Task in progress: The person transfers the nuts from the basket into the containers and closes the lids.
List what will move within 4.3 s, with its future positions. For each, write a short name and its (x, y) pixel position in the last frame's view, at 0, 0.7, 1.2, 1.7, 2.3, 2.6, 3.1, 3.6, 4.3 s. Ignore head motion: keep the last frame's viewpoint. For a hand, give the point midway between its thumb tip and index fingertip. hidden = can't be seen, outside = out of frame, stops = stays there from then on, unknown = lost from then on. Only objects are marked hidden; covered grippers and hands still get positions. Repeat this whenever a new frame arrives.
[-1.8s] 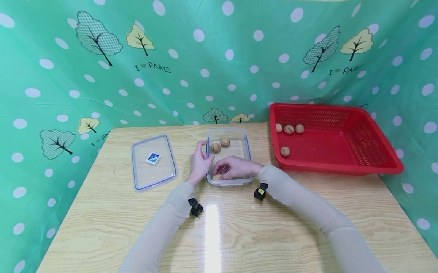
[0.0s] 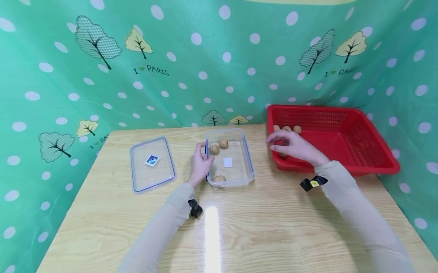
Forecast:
walnut: (283, 154) (283, 154) (284, 149) (286, 148) (281, 137) (281, 134) (277, 131) (264, 137) (240, 155)
right hand: (267, 145) (278, 142) (278, 147) (281, 147) (279, 136) (279, 134) (275, 130) (262, 137) (237, 156)

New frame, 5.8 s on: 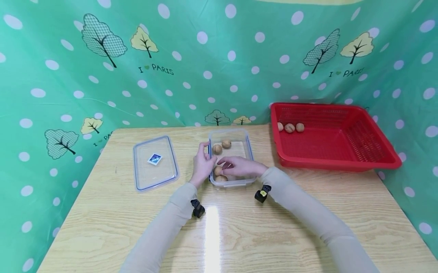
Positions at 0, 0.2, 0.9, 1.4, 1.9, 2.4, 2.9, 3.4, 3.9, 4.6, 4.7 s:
right hand: (217, 169) (221, 166) (237, 153) (253, 143) (272, 135) (281, 123) (283, 119) (290, 119) (290, 121) (285, 127) (285, 130)

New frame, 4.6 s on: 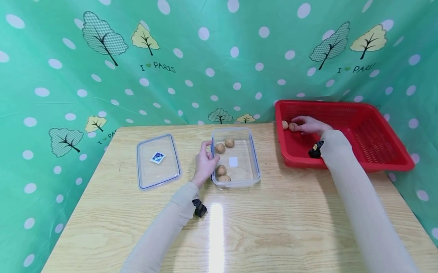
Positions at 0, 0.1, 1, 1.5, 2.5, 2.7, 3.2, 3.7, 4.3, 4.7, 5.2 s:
walnut: (293, 127) (293, 129) (289, 127) (287, 121) (271, 130) (264, 135) (245, 149) (238, 161) (236, 175) stops
right hand: (290, 126) (290, 129) (289, 126) (288, 121) (270, 130) (263, 135) (243, 149) (234, 162) (235, 170) (240, 158) (259, 145)

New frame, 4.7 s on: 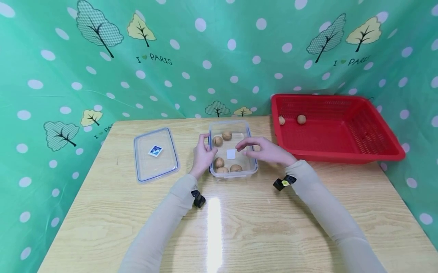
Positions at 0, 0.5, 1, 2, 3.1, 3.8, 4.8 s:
walnut: (301, 119) (301, 119) (301, 119) (301, 119) (301, 119) (301, 119) (286, 125)
right hand: (238, 151) (256, 137) (274, 126) (291, 106) (296, 107) (300, 114) (288, 126)

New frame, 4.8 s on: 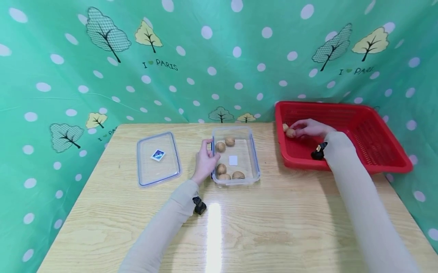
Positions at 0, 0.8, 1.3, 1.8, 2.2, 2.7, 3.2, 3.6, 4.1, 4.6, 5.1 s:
walnut: (291, 133) (290, 121) (281, 125) (268, 135) (260, 143) (247, 154) (237, 161) (235, 166) stops
right hand: (292, 133) (292, 121) (281, 125) (268, 134) (259, 142) (246, 152) (236, 161) (234, 165) (239, 156) (264, 136) (276, 120)

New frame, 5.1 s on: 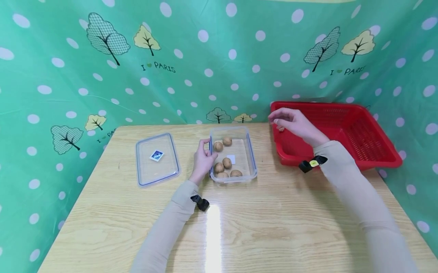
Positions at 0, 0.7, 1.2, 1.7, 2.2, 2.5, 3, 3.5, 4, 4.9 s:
walnut: (281, 128) (281, 128) (281, 128) (281, 128) (282, 127) (283, 130) (282, 128) (282, 123) (284, 121) (264, 121)
right hand: (270, 119) (282, 109) (280, 117) (279, 125) (281, 128) (281, 131) (280, 128) (282, 123) (284, 122) (264, 122)

